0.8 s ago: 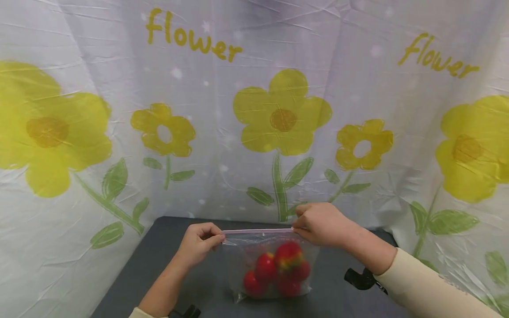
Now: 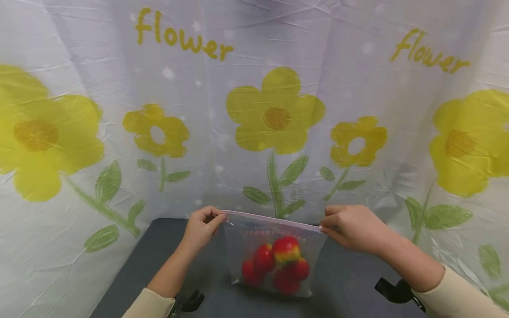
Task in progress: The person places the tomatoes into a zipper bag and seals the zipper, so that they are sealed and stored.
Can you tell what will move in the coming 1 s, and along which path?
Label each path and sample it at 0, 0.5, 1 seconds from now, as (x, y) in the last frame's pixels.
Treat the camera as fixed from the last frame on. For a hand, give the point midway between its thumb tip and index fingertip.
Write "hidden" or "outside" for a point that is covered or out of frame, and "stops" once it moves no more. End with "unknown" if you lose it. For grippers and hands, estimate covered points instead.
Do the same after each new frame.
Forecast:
clear zipper bag of tomatoes: (272, 254) (269, 248) (248, 246)
left hand: (222, 217) (243, 184) (249, 192)
right hand: (317, 233) (297, 256) (245, 277)

